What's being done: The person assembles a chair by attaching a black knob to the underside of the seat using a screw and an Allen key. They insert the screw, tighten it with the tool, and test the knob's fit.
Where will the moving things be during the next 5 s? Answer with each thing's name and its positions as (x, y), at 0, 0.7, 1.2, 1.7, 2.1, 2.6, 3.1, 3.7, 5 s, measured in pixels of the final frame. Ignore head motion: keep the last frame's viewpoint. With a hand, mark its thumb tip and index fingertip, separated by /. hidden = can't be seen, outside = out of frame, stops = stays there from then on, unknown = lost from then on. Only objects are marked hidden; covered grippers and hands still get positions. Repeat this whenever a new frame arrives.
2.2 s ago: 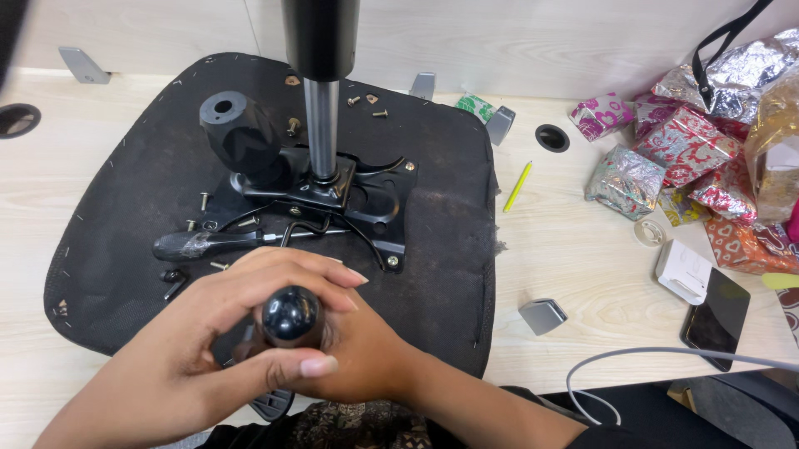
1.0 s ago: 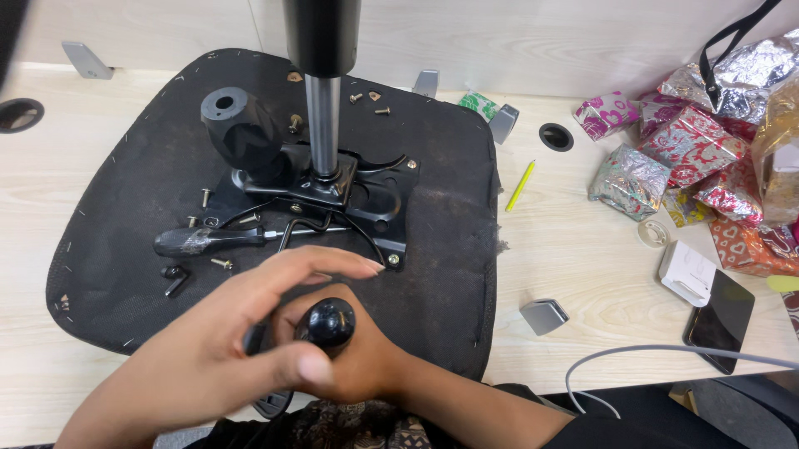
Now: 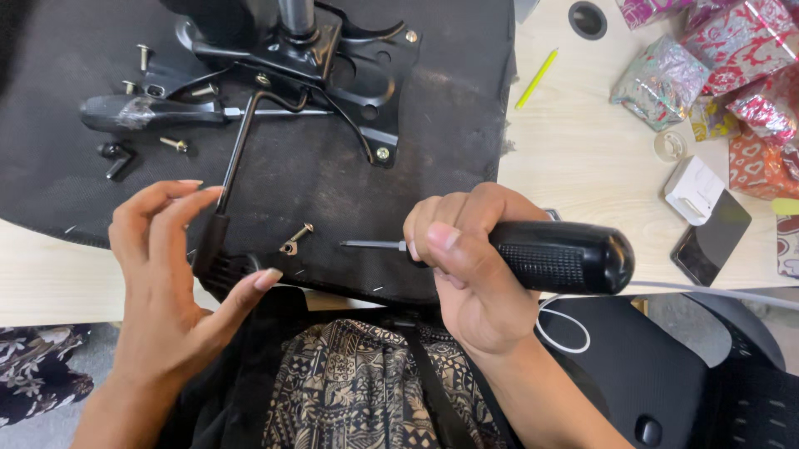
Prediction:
black round-ended screwdriver: (512, 256) (473, 274) (472, 232) (473, 208) (447, 196) (510, 199) (518, 184) (537, 181) (532, 175)
left hand: (275, 268)/(234, 211) (339, 288)/(317, 240) (321, 212)/(321, 197) (350, 241)/(344, 208) (347, 220)/(346, 209) (355, 214)/(354, 204) (391, 236)/(379, 205) (371, 202)/(367, 179) (341, 192)/(345, 180)
right hand: (441, 232)/(469, 269) (400, 249)/(434, 279) (405, 209)/(433, 240) (410, 185)/(436, 216) (376, 186)/(411, 215) (539, 177)/(503, 181) (537, 155)/(511, 165) (522, 166)/(508, 167) (525, 186)/(509, 172)

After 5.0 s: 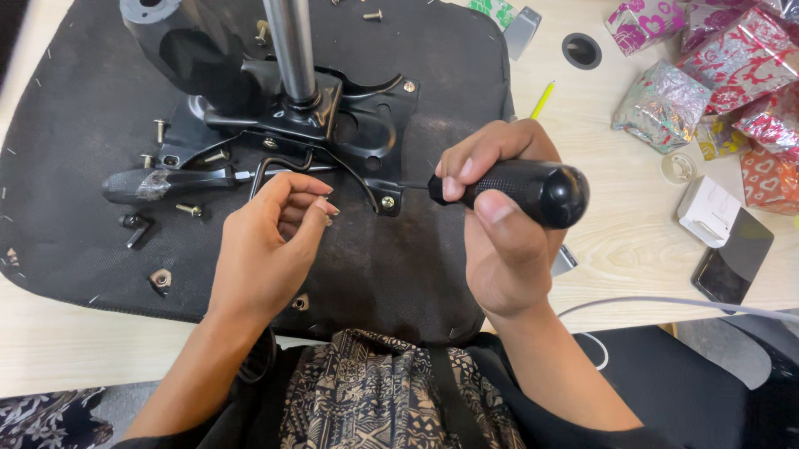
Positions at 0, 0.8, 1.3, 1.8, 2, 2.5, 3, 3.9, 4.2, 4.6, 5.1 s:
black round-ended screwdriver: (497, 188) (468, 195) (469, 180) (471, 176) (467, 168) (428, 137) (387, 181) (366, 169) (372, 184) (364, 217) (378, 193)
left hand: (319, 203)/(323, 191) (314, 207)/(319, 187) (308, 196)/(312, 183) (313, 196)/(317, 183) (313, 195)/(318, 183) (361, 170)/(353, 76) (442, 174)/(463, 119) (402, 168)/(395, 140) (423, 192)/(403, 161) (429, 204)/(413, 174) (397, 221)/(397, 166)
right hand: (487, 202)/(476, 184) (443, 210)/(441, 205) (452, 197)/(447, 187) (462, 186)/(452, 180) (453, 173)/(445, 174) (407, 146)/(404, 161) (345, 211)/(342, 167) (579, 178)/(593, 161) (453, 159)/(451, 169) (388, 167)/(405, 170) (344, 188)/(364, 172)

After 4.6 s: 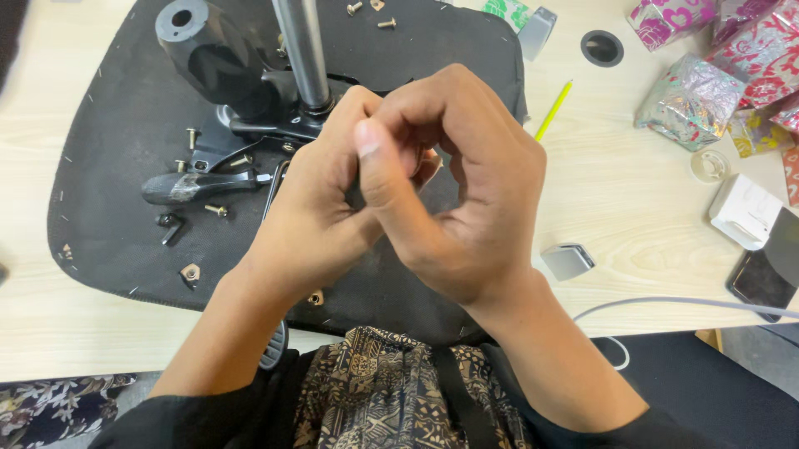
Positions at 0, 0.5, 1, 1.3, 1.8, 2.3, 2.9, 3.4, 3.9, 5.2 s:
black round-ended screwdriver: (357, 190) (366, 163) (367, 171) (358, 181) (353, 171) (356, 143) (326, 114) (207, 357) (330, 246) (374, 123)
left hand: (417, 177)/(401, 149) (390, 195)/(386, 143) (379, 213)/(380, 112) (377, 211)/(370, 117) (371, 208)/(363, 97) (387, 183)/(364, 116) (377, 184)/(345, 127) (404, 222)/(363, 172) (461, 177)/(408, 128) (413, 147)/(376, 97)
right hand: (370, 134)/(385, 137) (331, 153)/(347, 137) (321, 175)/(345, 146) (321, 187)/(338, 149) (314, 177)/(328, 141) (332, 141)/(332, 125) (378, 141)/(383, 125) (394, 174)/(401, 151) (402, 164)/(413, 140) (376, 118)/(393, 89)

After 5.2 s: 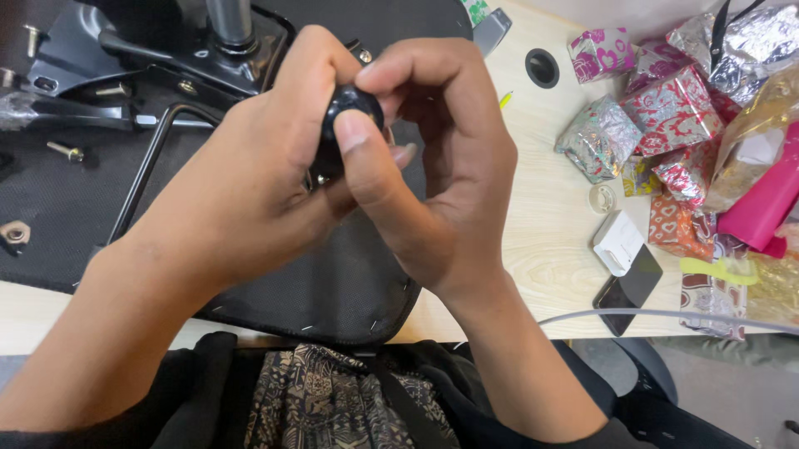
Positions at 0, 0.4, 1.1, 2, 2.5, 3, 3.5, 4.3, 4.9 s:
black round-ended screwdriver: (340, 135) (338, 129) (322, 142) (339, 157) (333, 158) (350, 140) (358, 132) (364, 143) (363, 153)
left hand: (380, 168)/(344, 103) (367, 175)/(337, 98) (320, 175)/(336, 114) (350, 163)/(360, 128) (364, 143)/(338, 131) (357, 171)/(342, 123) (351, 176)/(345, 132) (334, 187)/(350, 147) (328, 198)/(341, 157)
right hand: (344, 132)/(368, 102) (348, 127)/(345, 96) (350, 141)/(330, 100) (351, 156)/(375, 131) (384, 109)/(411, 132) (358, 132)/(347, 94) (320, 134)/(341, 63) (364, 166)/(368, 74) (317, 165)/(341, 102)

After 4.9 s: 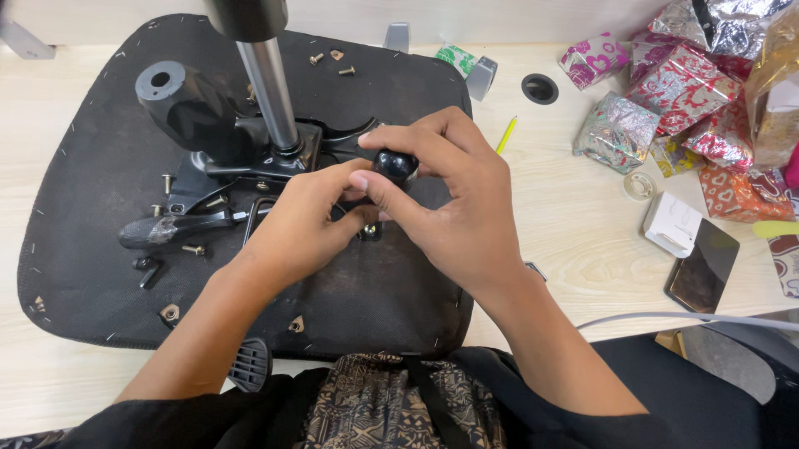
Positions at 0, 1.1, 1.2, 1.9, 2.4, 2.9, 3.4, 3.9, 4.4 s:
black round-ended screwdriver: (391, 172) (380, 163) (379, 154) (379, 154) (378, 167) (382, 170) (376, 154) (387, 161) (391, 158)
left hand: (373, 215)/(378, 184) (374, 210)/(365, 186) (378, 201)/(376, 171) (395, 209)/(370, 161) (380, 211)/(388, 177) (388, 214)/(380, 169) (381, 197)/(387, 140) (380, 206)/(384, 151) (382, 189)/(393, 139)
right hand: (359, 180)/(368, 136) (352, 179)/(361, 116) (355, 169)/(362, 115) (371, 163)/(362, 96) (381, 174)/(340, 124) (349, 181)/(348, 124) (367, 176)/(359, 100) (361, 170)/(374, 109) (377, 162)/(384, 110)

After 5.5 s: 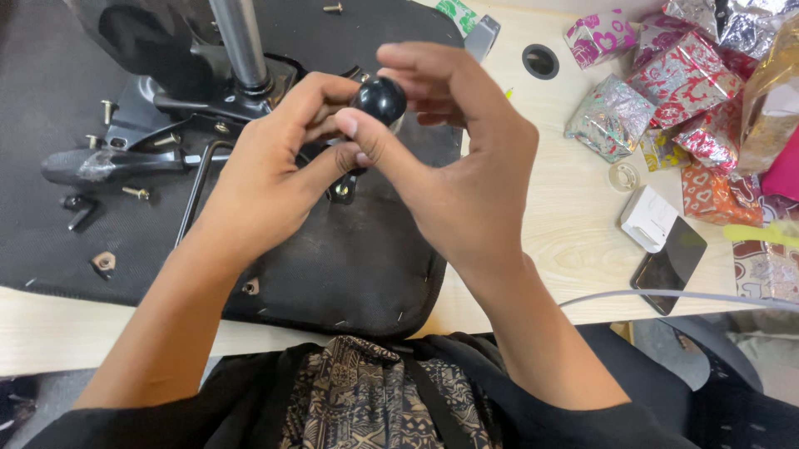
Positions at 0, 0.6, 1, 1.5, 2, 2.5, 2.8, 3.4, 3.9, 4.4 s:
black round-ended screwdriver: (375, 112) (385, 118) (372, 132) (370, 119) (373, 118) (374, 120) (374, 124) (353, 129) (371, 118) (373, 117)
left hand: (362, 148)/(361, 98) (362, 159)/(375, 92) (376, 182)/(374, 104) (381, 168)/(372, 91) (365, 164)/(369, 104) (364, 159)/(369, 92) (370, 167)/(368, 100) (353, 172)/(369, 126) (363, 162)/(365, 109) (356, 158)/(365, 119)
right hand: (349, 116)/(386, 55) (349, 125)/(383, 80) (353, 143)/(356, 69) (337, 122)/(361, 61) (332, 137)/(367, 70) (334, 126)/(369, 73) (336, 129)/(364, 83) (337, 141)/(333, 75) (338, 115)/(358, 63) (353, 125)/(371, 81)

